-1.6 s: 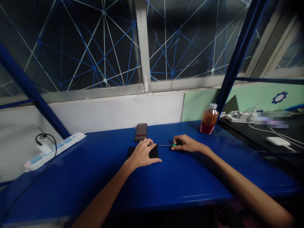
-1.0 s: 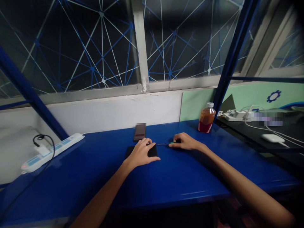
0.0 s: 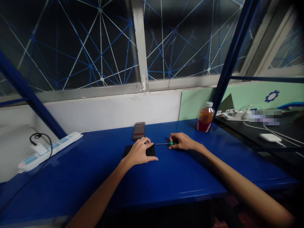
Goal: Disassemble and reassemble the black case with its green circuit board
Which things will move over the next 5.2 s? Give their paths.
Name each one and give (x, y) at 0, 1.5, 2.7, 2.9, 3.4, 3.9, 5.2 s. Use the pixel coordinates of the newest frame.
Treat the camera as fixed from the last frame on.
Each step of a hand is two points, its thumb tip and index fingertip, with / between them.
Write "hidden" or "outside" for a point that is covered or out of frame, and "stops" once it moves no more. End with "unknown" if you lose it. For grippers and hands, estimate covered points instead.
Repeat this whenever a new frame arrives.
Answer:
green-handled screwdriver: (171, 144) (171, 143) (170, 142) (171, 144) (171, 143) (172, 143) (174, 138)

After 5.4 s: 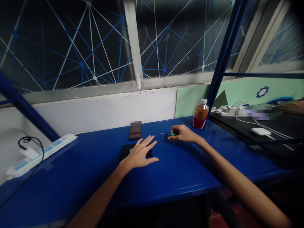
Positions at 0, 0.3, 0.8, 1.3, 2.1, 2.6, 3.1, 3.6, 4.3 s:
green-handled screwdriver: (171, 134) (171, 134) (171, 134) (169, 139) (168, 140) (169, 142) (167, 145) (168, 145) (166, 142)
black case cover with white label: (136, 151) (136, 150) (144, 148) (139, 148) (139, 144) (138, 147) (136, 148) stops
left hand: (158, 161)/(159, 142) (153, 157)/(153, 139) (160, 152)/(158, 141) (153, 152)/(153, 141) (150, 147)/(150, 137) (151, 150)/(151, 140) (150, 151)/(151, 141) (151, 152)/(151, 141) (150, 150)/(149, 140)
right hand: (168, 138)/(174, 135) (167, 135)/(175, 139) (167, 136)/(175, 138) (166, 140)/(173, 143) (165, 142)/(172, 145) (167, 141)/(171, 145) (165, 148)/(169, 146) (166, 149)/(171, 146) (163, 145)/(167, 142)

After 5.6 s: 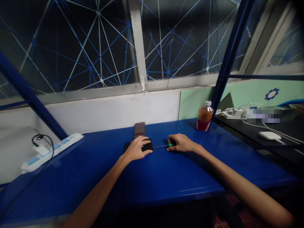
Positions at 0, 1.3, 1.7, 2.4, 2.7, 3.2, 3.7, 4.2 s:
left hand: (153, 151)/(152, 142) (153, 153)/(153, 143) (153, 153)/(153, 143) (154, 152)/(156, 150) stops

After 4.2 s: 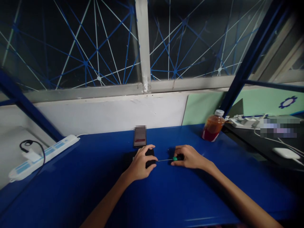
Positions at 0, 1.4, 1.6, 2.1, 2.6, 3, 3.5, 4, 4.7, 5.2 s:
green-handled screwdriver: (174, 159) (171, 154) (171, 155) (172, 155) (174, 156) (174, 154) (174, 156) (176, 158) (183, 148) (185, 147)
left hand: (155, 164)/(159, 162) (153, 161)/(157, 159) (153, 161)/(157, 159) (154, 161)/(158, 159) (158, 162)/(159, 159) (158, 160)/(159, 158) (160, 162)/(159, 157) (158, 161)/(159, 159) (165, 154)/(165, 150) (164, 154)/(164, 155)
right hand: (172, 164)/(176, 159) (171, 155)/(174, 157) (170, 159)/(174, 158) (172, 160)/(174, 158) (174, 163)/(177, 158) (172, 154)/(176, 157) (172, 163)/(177, 156) (173, 160)/(179, 158) (180, 147)/(188, 148) (181, 147)/(188, 148)

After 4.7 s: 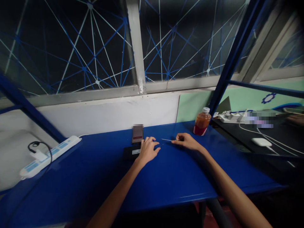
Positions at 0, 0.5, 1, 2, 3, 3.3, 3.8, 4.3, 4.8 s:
black case cover with white label: (138, 151) (138, 151) (138, 151) (140, 152) (144, 153) stops
left hand: (159, 148)/(160, 144) (159, 148)/(159, 149) (154, 150)/(152, 145) (141, 161)/(137, 150) (143, 162)/(140, 151) (141, 162)/(140, 151) (145, 162)/(141, 149) (145, 163)/(140, 151) (144, 161)/(140, 148)
right hand: (173, 141)/(179, 142) (173, 141)/(180, 142) (175, 138)/(176, 139) (154, 157)/(153, 144) (154, 161)/(153, 147) (154, 158)/(152, 146) (155, 156)/(152, 146) (155, 158)/(153, 147) (155, 159)/(153, 145)

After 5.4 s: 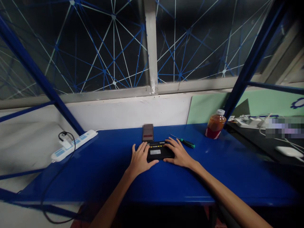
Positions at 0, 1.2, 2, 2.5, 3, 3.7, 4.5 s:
black case cover with white label: (155, 153) (156, 157) (156, 154) (156, 154) (156, 155) (157, 159) (156, 157)
left hand: (157, 160)/(151, 146) (158, 172)/(152, 150) (154, 160)/(150, 149) (155, 161)/(151, 149) (157, 165)/(151, 148) (155, 167)/(151, 153) (152, 166)/(150, 153)
right hand: (165, 160)/(164, 146) (166, 167)/(164, 149) (165, 161)/(163, 146) (166, 162)/(163, 146) (165, 164)/(163, 147) (165, 169)/(165, 152) (163, 164)/(165, 151)

